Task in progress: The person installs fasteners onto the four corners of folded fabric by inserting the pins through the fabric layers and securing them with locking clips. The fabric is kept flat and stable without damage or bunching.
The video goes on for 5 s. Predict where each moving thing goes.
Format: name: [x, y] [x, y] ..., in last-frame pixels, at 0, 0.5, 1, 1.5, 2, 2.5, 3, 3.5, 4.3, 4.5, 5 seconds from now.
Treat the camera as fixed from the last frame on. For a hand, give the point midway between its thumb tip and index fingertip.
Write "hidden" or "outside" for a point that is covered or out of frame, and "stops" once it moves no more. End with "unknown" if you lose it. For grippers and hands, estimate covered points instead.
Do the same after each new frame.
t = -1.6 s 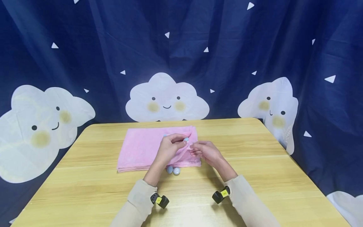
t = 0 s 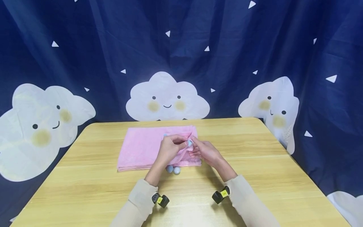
round light blue locking clip: [189, 143] [191, 146] [191, 143] [189, 142] [184, 136] [172, 131] [169, 132] stops
left hand: [187, 143] [188, 145] [186, 149] [187, 149] [180, 142] [169, 135] [163, 134] [166, 130] [188, 163] [186, 164] [183, 162]

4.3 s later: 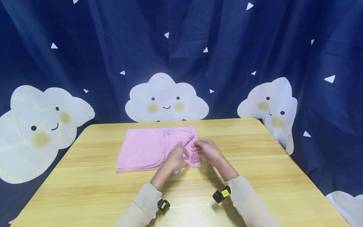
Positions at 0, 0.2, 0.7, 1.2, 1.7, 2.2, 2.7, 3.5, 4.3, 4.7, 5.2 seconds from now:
left hand: [188, 164] [185, 165] [182, 163] [181, 155] [182, 154] [187, 152] [186, 151] [184, 149] stops
right hand: [192, 145] [192, 145] [191, 146] [190, 156] [194, 151] [192, 148] [194, 148] [211, 160] [211, 158] [209, 156] [208, 154]

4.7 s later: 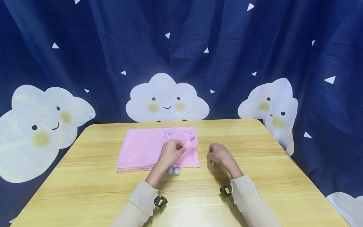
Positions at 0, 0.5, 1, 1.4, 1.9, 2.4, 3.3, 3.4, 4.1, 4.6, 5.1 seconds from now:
small fastener pin: hidden hidden [202, 143] [198, 145] [196, 146] [195, 146] [192, 152] stops
right hand: [210, 156] [209, 154] [196, 148] [192, 149] stops

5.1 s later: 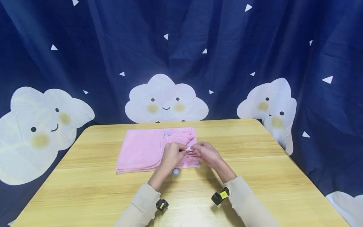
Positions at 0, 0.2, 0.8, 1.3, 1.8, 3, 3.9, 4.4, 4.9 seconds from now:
round light blue locking clip: [169, 172] [169, 172] [169, 172] [169, 172] hidden [179, 149] [185, 143] stops
left hand: [186, 151] [185, 151] [184, 152] [175, 169] [167, 172] [179, 152] [184, 142] stops

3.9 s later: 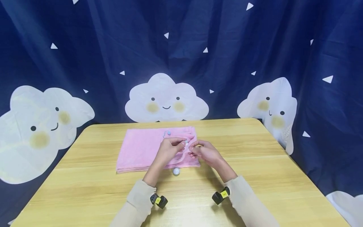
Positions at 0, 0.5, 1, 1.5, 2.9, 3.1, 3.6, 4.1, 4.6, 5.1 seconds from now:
round light blue locking clip: [185, 143] [187, 142] [187, 142] [186, 142] [190, 147] [191, 149] [192, 146] [189, 146] [180, 137] [173, 132]
left hand: [185, 142] [185, 143] [185, 143] [184, 142] [189, 147] [189, 149] [187, 151] [186, 154] [177, 142] [170, 137]

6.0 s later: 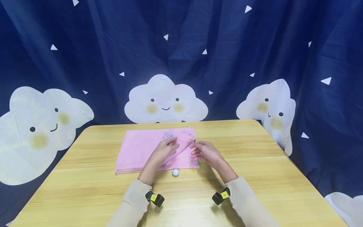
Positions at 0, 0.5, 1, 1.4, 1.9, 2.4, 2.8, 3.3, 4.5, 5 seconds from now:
left hand: [176, 141] [183, 146] [187, 166] [182, 167] [179, 161] [178, 157] [179, 157] [186, 153] [181, 149] [181, 149]
right hand: [190, 147] [191, 147] [190, 148] [191, 148] [190, 148] [191, 158] [192, 154] [191, 152] [206, 160] [208, 165]

